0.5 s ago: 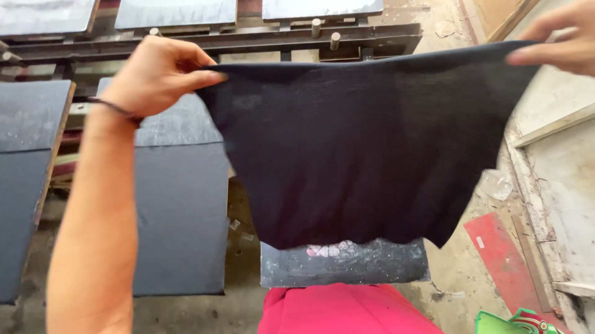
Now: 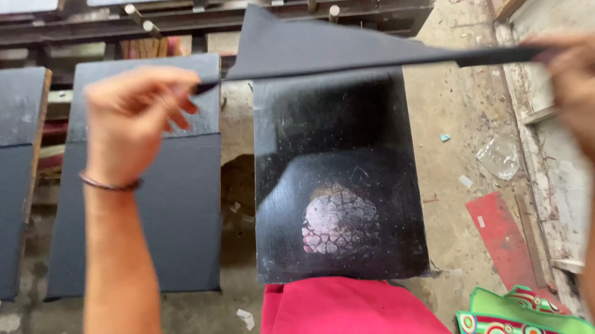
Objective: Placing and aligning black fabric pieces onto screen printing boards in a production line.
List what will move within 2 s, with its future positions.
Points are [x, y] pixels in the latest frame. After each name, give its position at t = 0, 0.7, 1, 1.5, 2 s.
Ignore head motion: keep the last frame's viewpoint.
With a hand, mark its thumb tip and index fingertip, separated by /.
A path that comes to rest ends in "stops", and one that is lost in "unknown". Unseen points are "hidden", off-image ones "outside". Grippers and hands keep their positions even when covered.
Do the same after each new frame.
black fabric piece: [330, 48] [333, 99] [330, 111] [333, 156] [339, 199]
left hand: [188, 86]/[193, 76] [246, 152]/[233, 157] [249, 184]/[232, 189] [246, 227]/[228, 231] [245, 270]/[226, 272]
right hand: [562, 39]/[527, 42] [414, 143]/[423, 139] [421, 164]/[433, 160] [436, 217]/[448, 214] [448, 259]/[460, 257]

